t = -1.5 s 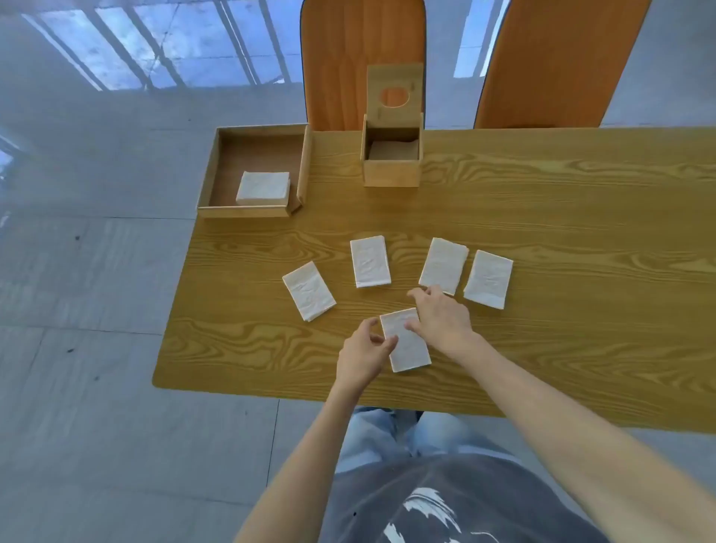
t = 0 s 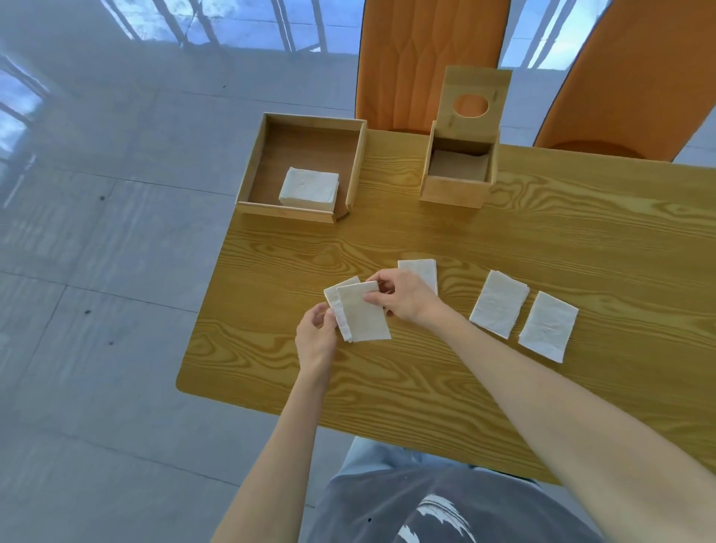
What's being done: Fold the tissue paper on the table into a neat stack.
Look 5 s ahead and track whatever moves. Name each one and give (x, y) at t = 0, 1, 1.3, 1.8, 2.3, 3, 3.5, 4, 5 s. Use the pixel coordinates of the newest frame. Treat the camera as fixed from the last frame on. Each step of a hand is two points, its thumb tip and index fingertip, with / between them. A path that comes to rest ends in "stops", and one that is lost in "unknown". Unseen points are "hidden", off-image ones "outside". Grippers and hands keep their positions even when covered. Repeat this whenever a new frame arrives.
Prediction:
folded white tissue: (364, 311) (354, 307) (356, 310) (367, 305) (371, 298) (387, 297) hidden hidden hidden
folded white tissue: (418, 277) (418, 277) (418, 277) (418, 277) (417, 286) (423, 275) (405, 299) (420, 304) (435, 300)
folded white tissue: (499, 303) (499, 303) (499, 303) (499, 303) (499, 303) (499, 303) (499, 303) (499, 303) (492, 288)
left hand: (331, 309)/(327, 305) (337, 307)/(329, 301) (343, 310)/(332, 302) (354, 298)/(348, 296) (359, 290)/(353, 285) (374, 285)/(371, 280) (388, 287)/(389, 284) (416, 301)/(405, 288) (425, 294)/(418, 287)
right hand: (367, 295)/(366, 289) (361, 288)/(376, 276) (361, 295)/(368, 288) (372, 293)/(375, 283) (423, 281)/(447, 276) (436, 272)/(441, 272) (418, 291)/(423, 293) (482, 295)/(490, 294) (510, 287)/(513, 289)

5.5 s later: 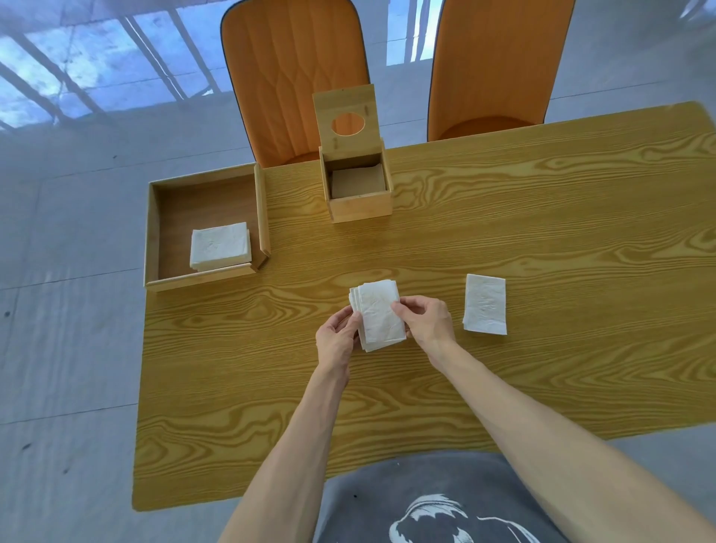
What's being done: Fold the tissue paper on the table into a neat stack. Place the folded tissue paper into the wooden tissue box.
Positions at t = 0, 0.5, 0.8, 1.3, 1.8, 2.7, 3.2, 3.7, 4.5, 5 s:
folded white tissue: (486, 303) (486, 303) (486, 303) (479, 302) (449, 287) (387, 312) (386, 296) (392, 304) (390, 290) (353, 163)
left hand: (361, 314)/(356, 309) (374, 316)/(358, 305) (374, 315)/(358, 305) (381, 311)/(364, 301) (380, 312)/(365, 302) (382, 313)/(367, 302) (383, 312)/(372, 291) (384, 300)/(373, 282) (376, 301)/(373, 286) (328, 174)/(327, 157)
right hand: (393, 303)/(396, 303) (394, 310)/(404, 299) (458, 290)/(464, 285) (479, 299)/(499, 302) (460, 279)/(456, 286) (395, 305)/(405, 303) (394, 306)/(397, 299) (404, 310)/(404, 294) (411, 296)/(407, 287) (372, 164)/(374, 151)

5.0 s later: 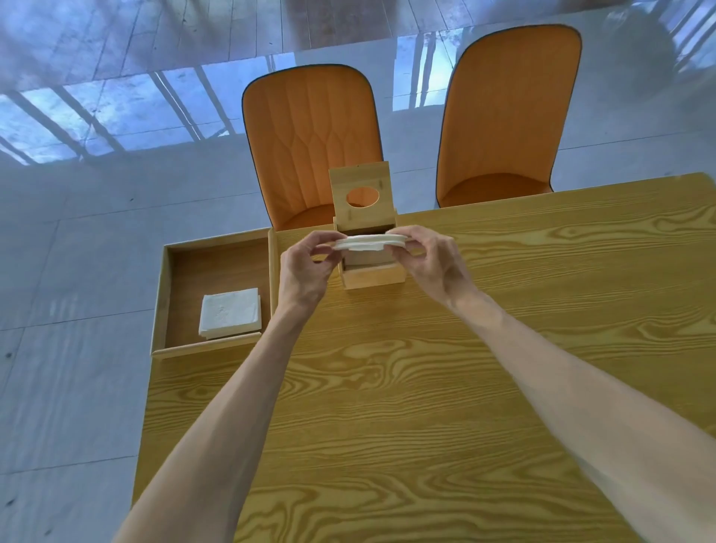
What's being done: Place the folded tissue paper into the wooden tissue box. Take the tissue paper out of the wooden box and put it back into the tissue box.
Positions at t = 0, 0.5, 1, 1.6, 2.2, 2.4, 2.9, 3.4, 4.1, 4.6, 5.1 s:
thick stack of white tissues: (230, 312) (230, 312) (230, 312) (230, 312) (230, 312) (230, 312) (229, 312) (229, 314) (256, 292) (338, 250) (369, 247)
left hand: (344, 254)/(343, 237) (348, 250)/(348, 243) (348, 236)/(339, 239) (340, 235)/(330, 232) (217, 283)/(208, 281) (203, 299)/(185, 296) (215, 304)/(189, 302) (221, 313)/(213, 316) (235, 297)/(242, 287) (329, 249)/(334, 240) (349, 236)/(346, 233)
right hand: (389, 247)/(390, 232) (393, 245)/(394, 241) (388, 231)/(391, 233) (391, 236)/(402, 218) (292, 255)/(293, 246) (249, 298)/(258, 291) (224, 317)/(229, 314) (233, 314)/(240, 313) (261, 305)/(268, 271) (354, 248)/(351, 239) (383, 237)/(384, 225)

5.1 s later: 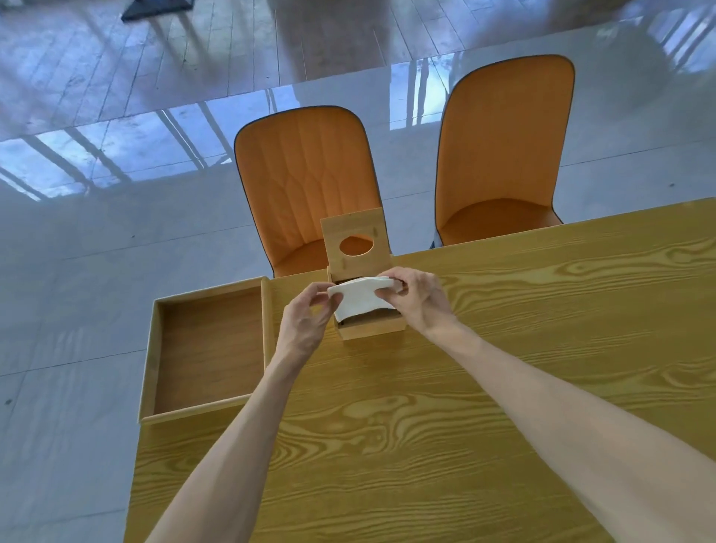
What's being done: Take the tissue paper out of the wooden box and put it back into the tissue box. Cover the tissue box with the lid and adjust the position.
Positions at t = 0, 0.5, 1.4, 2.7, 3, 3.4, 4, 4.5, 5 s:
wooden tissue box lid with oval hole: (356, 244) (356, 244) (356, 244) (356, 249) (359, 257) (361, 269) (365, 292) (366, 296) (365, 298)
left hand: (340, 292)/(338, 287) (339, 287)/(334, 289) (340, 289)/(322, 275) (326, 232)/(321, 222) (320, 243)/(327, 238) (327, 272)/(319, 262) (338, 322)/(333, 311) stops
right hand: (377, 290)/(378, 276) (376, 278)/(388, 294) (387, 281)/(401, 270) (375, 218)/(378, 211) (393, 221)/(387, 231) (397, 255)/(398, 253) (400, 305)/(388, 298) (401, 311)/(406, 298) (404, 311)/(409, 298)

